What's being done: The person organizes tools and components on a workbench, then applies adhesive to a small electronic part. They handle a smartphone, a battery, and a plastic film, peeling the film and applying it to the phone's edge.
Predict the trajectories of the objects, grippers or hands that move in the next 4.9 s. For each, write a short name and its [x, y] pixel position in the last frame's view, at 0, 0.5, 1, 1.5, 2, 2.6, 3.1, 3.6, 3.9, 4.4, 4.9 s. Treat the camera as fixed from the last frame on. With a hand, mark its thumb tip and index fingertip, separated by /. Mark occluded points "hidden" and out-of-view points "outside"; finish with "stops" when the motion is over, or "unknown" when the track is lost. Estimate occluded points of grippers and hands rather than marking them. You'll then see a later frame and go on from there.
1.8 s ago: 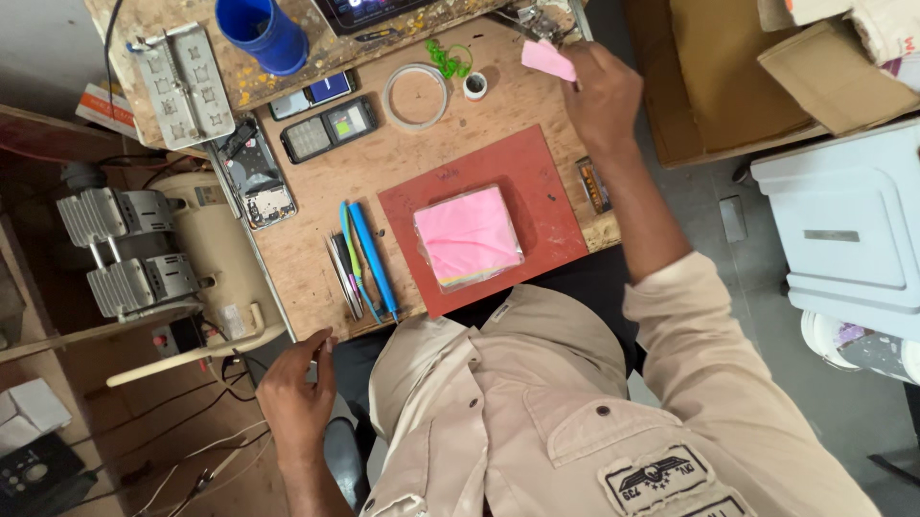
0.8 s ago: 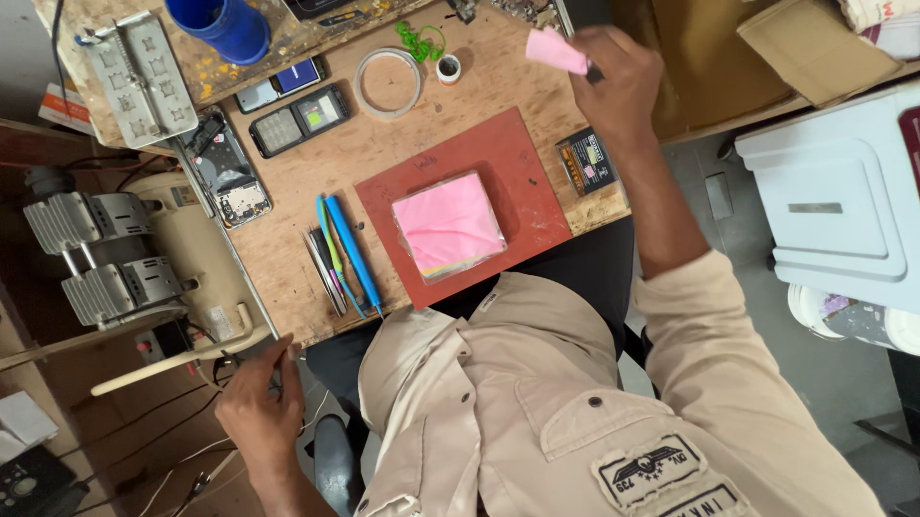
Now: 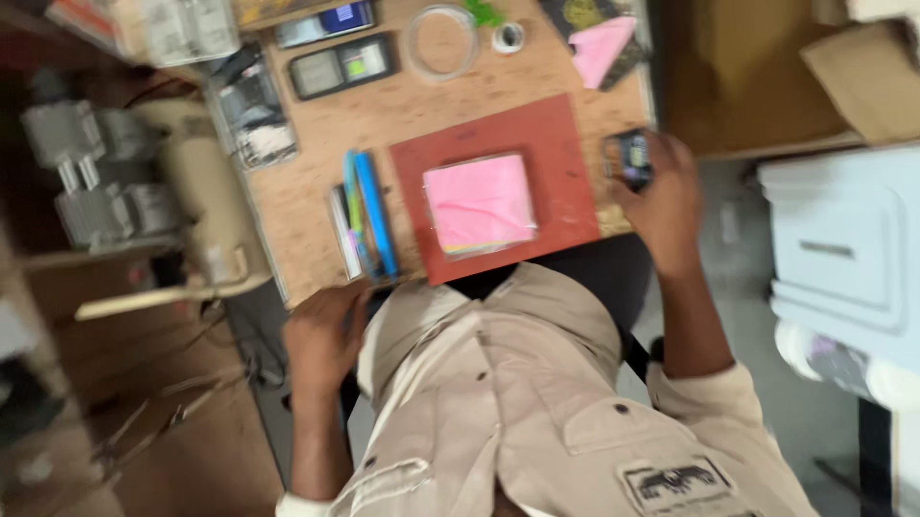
black and orange phone battery: [630, 158] [436, 260] [280, 235] [303, 214] [301, 215] [292, 224] stops
left hand: [368, 292]/[367, 282] [410, 299]/[402, 247] [284, 230]/[264, 223] [304, 208]/[271, 218] [318, 231]/[312, 234] [413, 272]/[386, 238] [434, 291]/[421, 239] [433, 285]/[420, 239] [433, 284]/[417, 238] [440, 291]/[425, 244] [440, 287]/[423, 245]
right hand: [617, 178]/[648, 130] [492, 270]/[502, 216] [557, 211]/[556, 180] [595, 214]/[593, 188] [577, 183]/[584, 166] [613, 176]/[612, 160] [633, 161]/[633, 156] [257, 402]/[227, 401] [283, 364]/[255, 366] [495, 281]/[469, 195] [503, 256]/[472, 185]

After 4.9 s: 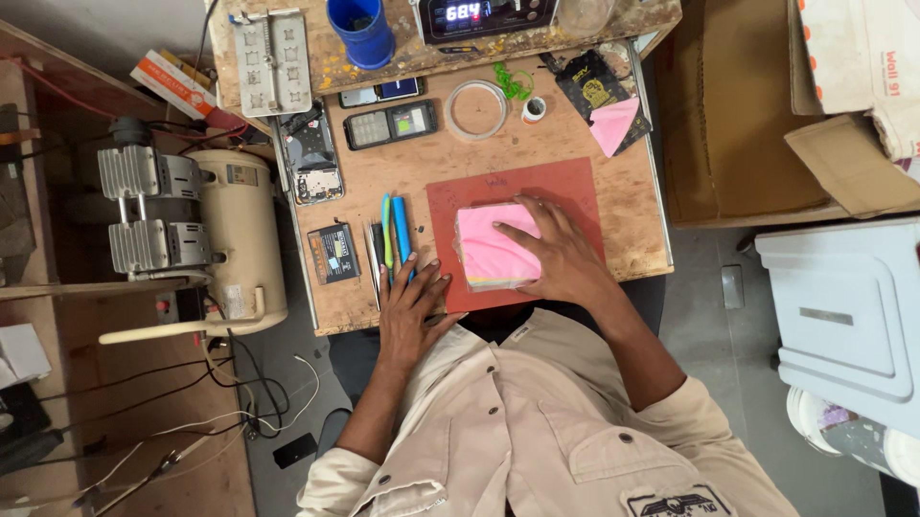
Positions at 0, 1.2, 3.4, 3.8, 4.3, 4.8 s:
pack of pink cleaning cloths: [499, 246] [311, 140] outside stops
left hand: [461, 317]/[448, 277] [283, 162]/[277, 151] outside outside outside unknown
right hand: [521, 290]/[497, 224] [522, 297]/[525, 225] [526, 269]/[527, 230] stops

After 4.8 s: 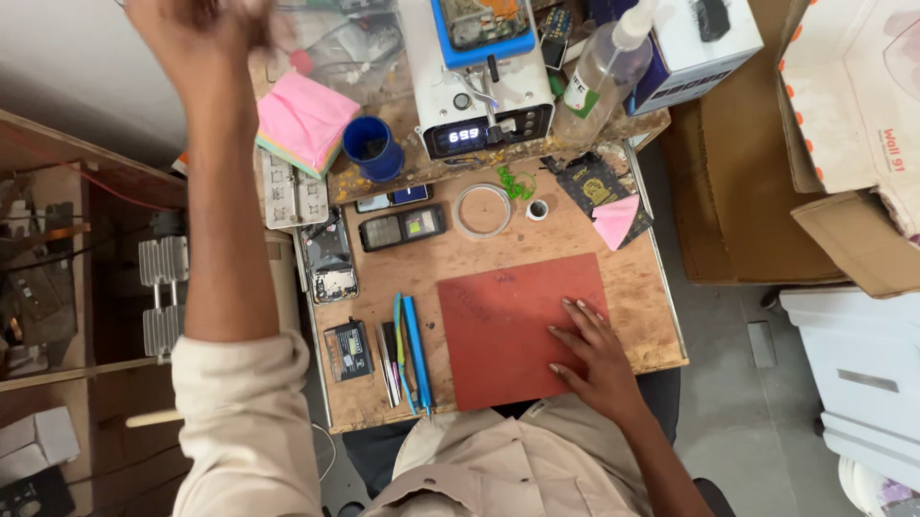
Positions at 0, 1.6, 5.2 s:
right hand: [555, 363]/[555, 323] [547, 383]/[544, 375] [544, 357]/[545, 354]

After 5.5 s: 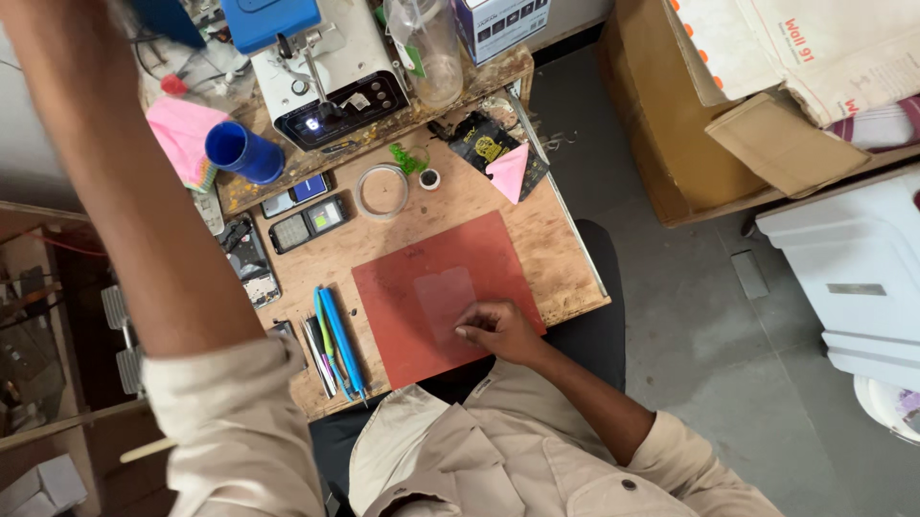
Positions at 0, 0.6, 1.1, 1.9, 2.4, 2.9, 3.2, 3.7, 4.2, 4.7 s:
clear plastic film: [447, 304] [492, 268] [495, 294] [489, 308] [500, 369] [493, 300] [515, 300] [522, 322] [510, 338] [495, 395]
black smartphone screen: hidden [380, 295] [377, 319] [378, 325] [378, 326] [398, 316] [411, 313] [405, 327] [399, 333] [400, 333]
right hand: [462, 330]/[461, 327] [489, 307]/[501, 258] [469, 329]/[473, 317] [455, 339]/[456, 334] [453, 341]/[452, 339] [462, 321]/[464, 315] [480, 299]/[480, 297] [482, 310]/[482, 306] [465, 322]/[466, 320] [461, 329]/[459, 330]

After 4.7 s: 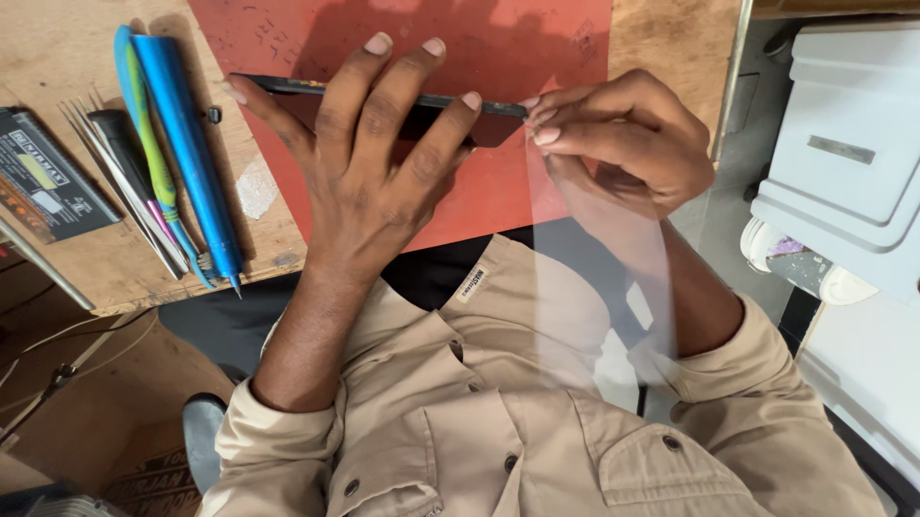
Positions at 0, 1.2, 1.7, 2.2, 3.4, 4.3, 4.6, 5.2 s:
clear plastic film: [601, 266] [660, 213] [650, 238] [647, 249] [597, 213] [645, 223] [649, 226] [673, 241]
black smartphone screen: [379, 106] [363, 105] [365, 108] [364, 115] [361, 111] [360, 106] [363, 110] [361, 102]
left hand: [449, 141]/[465, 112] [449, 135]/[461, 141] [447, 141]/[459, 141] [443, 140]/[469, 151] [455, 146]/[467, 155] [444, 140]/[469, 143] [449, 144]/[471, 143] [442, 131]/[468, 129]
right hand: [533, 122]/[545, 126] [537, 131]/[538, 128] [532, 132]/[541, 131] [532, 134]/[537, 152] [517, 163]/[528, 171] [531, 149]/[540, 152] [557, 128]/[569, 120] [513, 135]/[538, 127]

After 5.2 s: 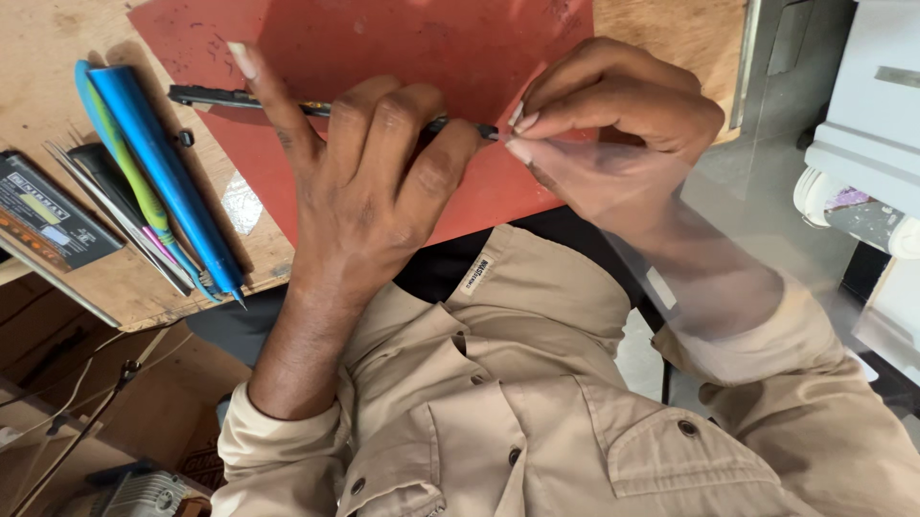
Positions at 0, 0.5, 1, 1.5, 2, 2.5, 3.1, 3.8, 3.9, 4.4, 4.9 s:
clear plastic film: [683, 244] [575, 232] [657, 272] [660, 156] [685, 120] [670, 241] [638, 274] [727, 279] [764, 299] [695, 151] [462, 20]
black smartphone screen: [331, 112] [335, 111] [337, 112] [334, 111] [334, 111] [342, 126] [345, 125] [361, 137] [384, 141] [430, 162] [431, 162]
left hand: [424, 132]/[448, 131] [429, 146]/[450, 129] [436, 148]/[449, 139] [433, 146]/[445, 148] [432, 144]/[444, 132] [443, 149]/[441, 151] [449, 148]/[451, 153] [495, 167]/[473, 142] [525, 168]/[474, 123] [555, 175]/[414, 117] [547, 179]/[381, 150]
right hand: [498, 133]/[523, 124] [500, 134]/[514, 140] [513, 141]/[524, 142] [514, 135]/[522, 132] [528, 137]/[531, 120] [524, 154]/[542, 143] [522, 160]/[531, 153] [530, 166]/[532, 155] [537, 164]/[533, 150] [534, 154]/[485, 133] [436, 140]/[427, 79]

